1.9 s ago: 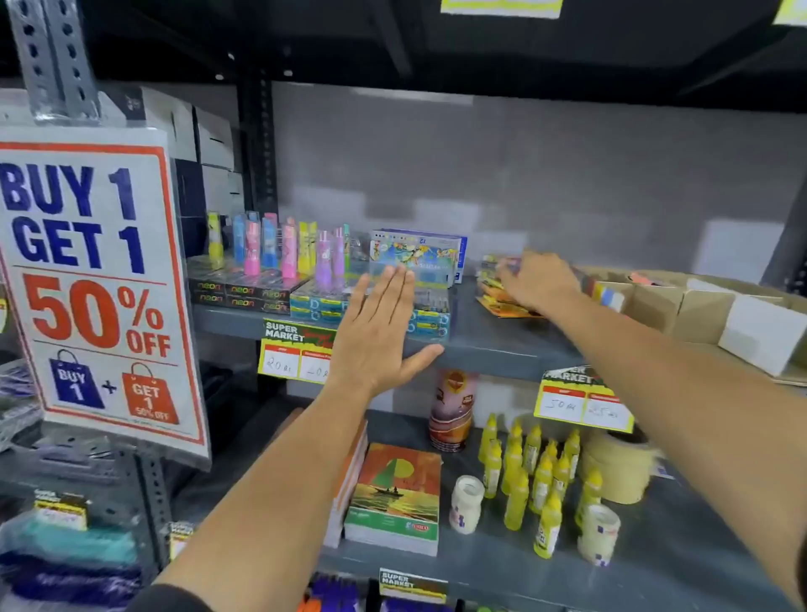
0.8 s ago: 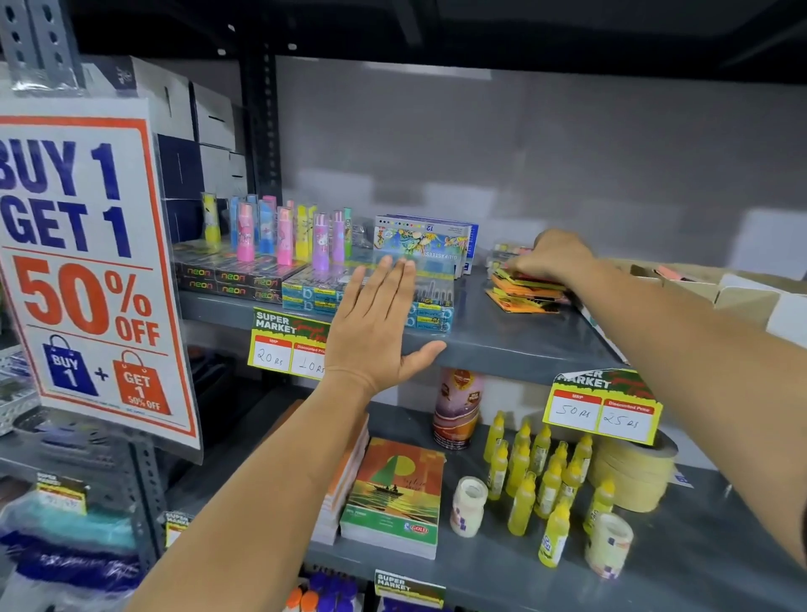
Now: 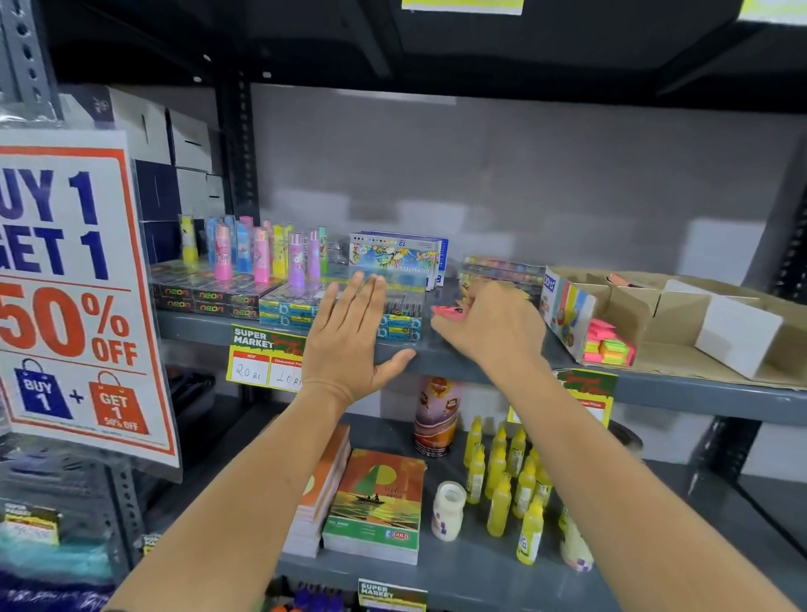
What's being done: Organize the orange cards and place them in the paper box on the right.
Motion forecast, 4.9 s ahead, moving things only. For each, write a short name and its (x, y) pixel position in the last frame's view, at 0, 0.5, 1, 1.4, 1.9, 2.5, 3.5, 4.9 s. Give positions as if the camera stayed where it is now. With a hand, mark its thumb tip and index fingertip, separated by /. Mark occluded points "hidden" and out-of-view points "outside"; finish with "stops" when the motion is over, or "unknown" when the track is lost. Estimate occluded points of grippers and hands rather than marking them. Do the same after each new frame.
pink card stack: (445, 312) (433, 334) (458, 335) stops
yellow card stack: (492, 289) (492, 289) (488, 282) (485, 277) (481, 269) hidden (525, 338) (525, 338)
orange card stack: (487, 308) (487, 308) (487, 308) (487, 308) (487, 308) (487, 308) (487, 308) (455, 309)
right hand: (434, 311)/(465, 308) (436, 305)/(463, 317) (470, 281)/(497, 279) (464, 285)/(492, 282) (474, 266)/(498, 264) (487, 321)/(515, 310) (461, 293)/(492, 281) (470, 321)/(458, 308)

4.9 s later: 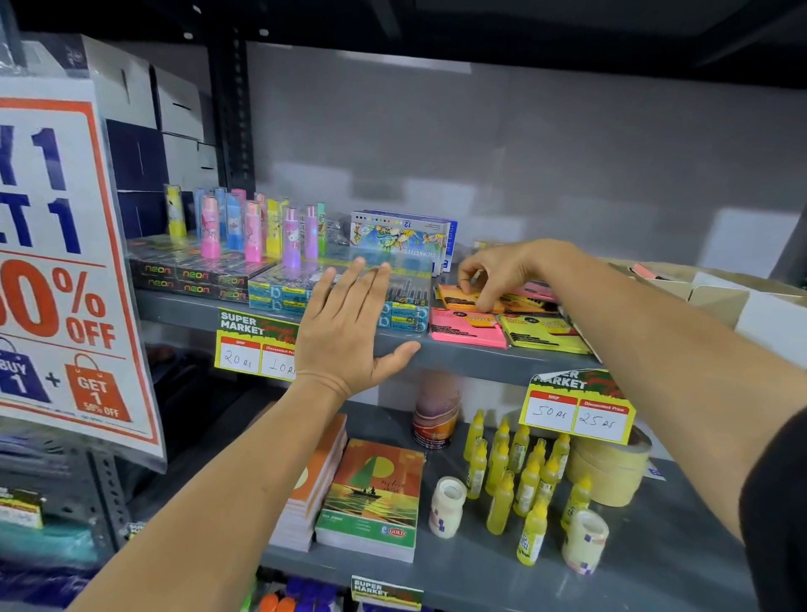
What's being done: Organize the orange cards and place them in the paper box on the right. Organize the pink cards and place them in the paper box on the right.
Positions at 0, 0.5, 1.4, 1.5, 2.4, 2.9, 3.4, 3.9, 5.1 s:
pink card stack: (468, 328) (468, 328) (468, 328) (468, 328) (468, 328) (439, 322) (456, 327) (466, 321) (466, 321)
right hand: (480, 311)/(467, 297) (448, 267)/(461, 265) (485, 293)/(506, 281) (488, 294)/(505, 283) (474, 263)/(505, 264) (435, 296)/(478, 303) (440, 289)/(480, 308) (498, 290)/(519, 276) (480, 281)/(505, 272)

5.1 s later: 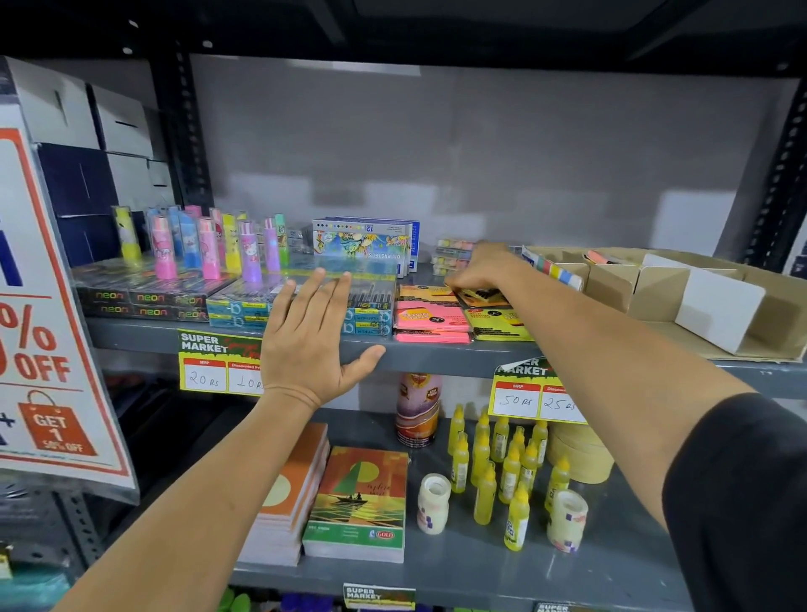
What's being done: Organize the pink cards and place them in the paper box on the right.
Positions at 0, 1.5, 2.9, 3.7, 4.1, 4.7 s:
right hand: (444, 279)/(468, 268) (473, 298)/(495, 283) (457, 301)/(477, 288) (397, 290)/(423, 277) (427, 298)/(442, 287) (506, 348)/(493, 309)

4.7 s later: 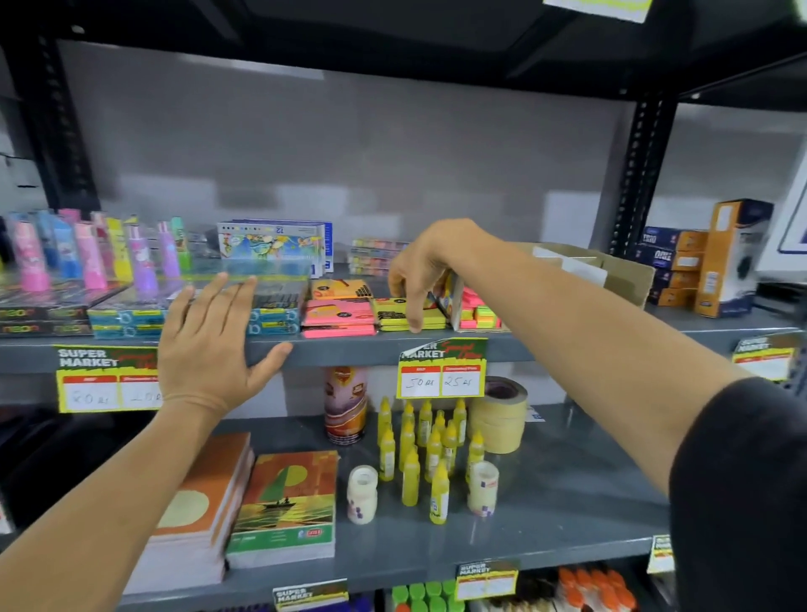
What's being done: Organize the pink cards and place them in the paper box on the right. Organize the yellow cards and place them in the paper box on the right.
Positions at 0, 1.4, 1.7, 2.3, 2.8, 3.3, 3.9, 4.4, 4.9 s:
yellow card stack: (406, 314) (482, 242) (539, 247) (540, 308) (539, 314) (547, 319) stops
right hand: (410, 336)/(401, 302) (478, 263)/(458, 233) (544, 271)/(518, 238) (545, 329)/(520, 287) (538, 332)/(525, 297) (501, 252)/(520, 236) (307, 315)/(353, 302) (304, 318)/(349, 302) (318, 334)/(349, 316)

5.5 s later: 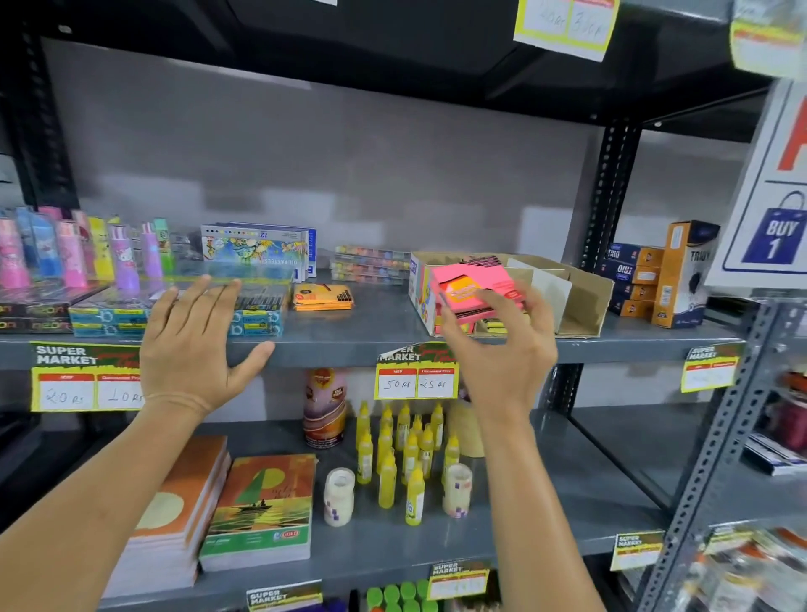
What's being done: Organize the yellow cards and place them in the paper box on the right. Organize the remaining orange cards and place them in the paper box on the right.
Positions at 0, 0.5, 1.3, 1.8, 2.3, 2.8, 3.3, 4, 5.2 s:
pink card stack: (477, 289) (514, 299) (498, 307) (505, 308) stops
orange card stack: (323, 297) (323, 297) (323, 297) (323, 297) (307, 295) (308, 293) (310, 291) (313, 292) (509, 265)
right hand: (448, 309)/(476, 291) (489, 307)/(512, 300) (477, 288)/(504, 286) (301, 281)/(342, 253) (294, 309)/(336, 286) (298, 300)/(336, 284) (296, 294)/(333, 284) (300, 299)/(339, 288) (489, 256)/(517, 271)

